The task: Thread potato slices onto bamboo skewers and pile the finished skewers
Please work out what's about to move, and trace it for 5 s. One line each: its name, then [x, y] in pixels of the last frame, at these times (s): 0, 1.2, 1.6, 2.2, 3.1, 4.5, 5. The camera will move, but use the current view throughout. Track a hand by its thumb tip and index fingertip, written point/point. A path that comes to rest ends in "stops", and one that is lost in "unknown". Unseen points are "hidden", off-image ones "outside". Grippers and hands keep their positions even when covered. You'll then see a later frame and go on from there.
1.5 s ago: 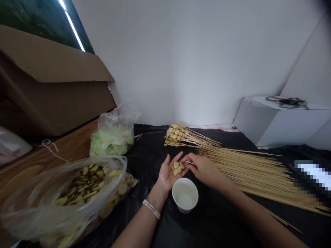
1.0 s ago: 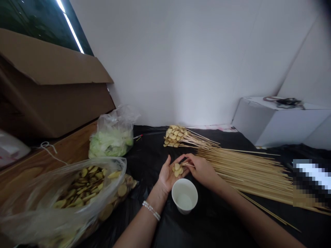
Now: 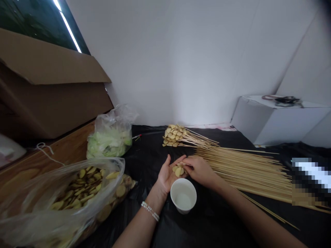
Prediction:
bamboo skewer: [186, 164] [185, 163] [187, 163] [188, 160] [181, 156] [181, 159] [182, 160]
round potato slice: [179, 166] [179, 166] [179, 162] [182, 162] [175, 156] stops
yellow potato slice: [179, 171] [175, 169] [177, 169] [175, 169] [172, 168] stops
left hand: [171, 155]/[185, 156] [171, 156]/[184, 156] [173, 155]/[184, 159] [177, 161]/[180, 156] [174, 158]/[173, 155] stops
right hand: [185, 165]/[181, 167] [183, 164]/[181, 165] [184, 163]/[182, 163] [186, 160]/[187, 164] [187, 160]/[181, 156] [188, 163]/[184, 162] [187, 164]/[185, 164]

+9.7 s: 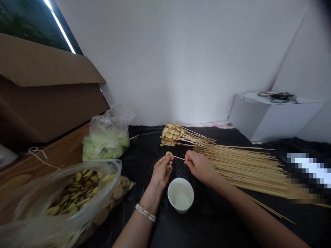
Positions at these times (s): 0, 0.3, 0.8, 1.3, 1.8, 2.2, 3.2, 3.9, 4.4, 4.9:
round potato slice: [169, 154] [169, 155] [171, 156] [174, 157] [170, 156] [168, 156] [175, 158] [178, 160] [177, 159] [181, 152]
left hand: [171, 155]/[171, 156] [172, 155]/[172, 156] [173, 156]/[173, 157] [177, 157]/[176, 158] [172, 155]/[171, 156] [171, 155]/[170, 156] [179, 158]/[176, 160] [182, 160]/[179, 162] [181, 160]/[178, 162] [169, 155]/[177, 154]

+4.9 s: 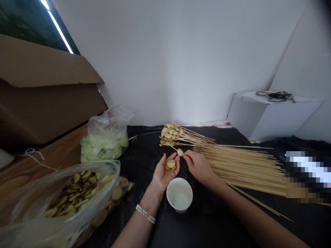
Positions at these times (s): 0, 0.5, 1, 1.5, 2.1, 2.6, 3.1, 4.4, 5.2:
bamboo skewer: [184, 156] [183, 162] [185, 158] [184, 157] [183, 159] stops
round potato slice: [180, 152] [175, 158] [179, 154] [179, 156] [179, 158] stops
yellow potato slice: [171, 165] [176, 165] [179, 160] [166, 153] [162, 152] stops
small potato slice: [173, 169] [172, 169] [168, 167] [165, 165] [162, 167] [162, 167] [163, 167] hidden [161, 166]
left hand: [168, 155]/[176, 154] [169, 155]/[181, 156] [180, 160]/[179, 160] [166, 156]/[165, 152] [161, 153]/[162, 152] stops
right hand: [185, 156]/[183, 160] [179, 166]/[179, 168] [182, 160]/[184, 164] [185, 158]/[185, 163] [186, 160]/[183, 164] [186, 161]/[183, 164] [186, 160]/[184, 164] [184, 162]/[185, 166] [188, 160]/[186, 166]

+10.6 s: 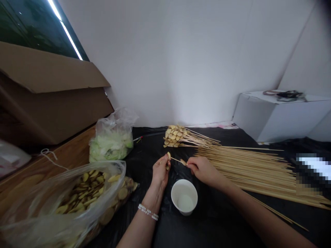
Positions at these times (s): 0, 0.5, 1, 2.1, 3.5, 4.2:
yellow potato slice: [169, 156] [168, 155] [168, 156] [169, 155] [172, 155] [176, 157]
left hand: [170, 154]/[169, 156] [168, 154]/[168, 155] [167, 156]/[168, 155] [171, 155]/[170, 156] [174, 155]/[173, 157] [178, 158]/[177, 159]

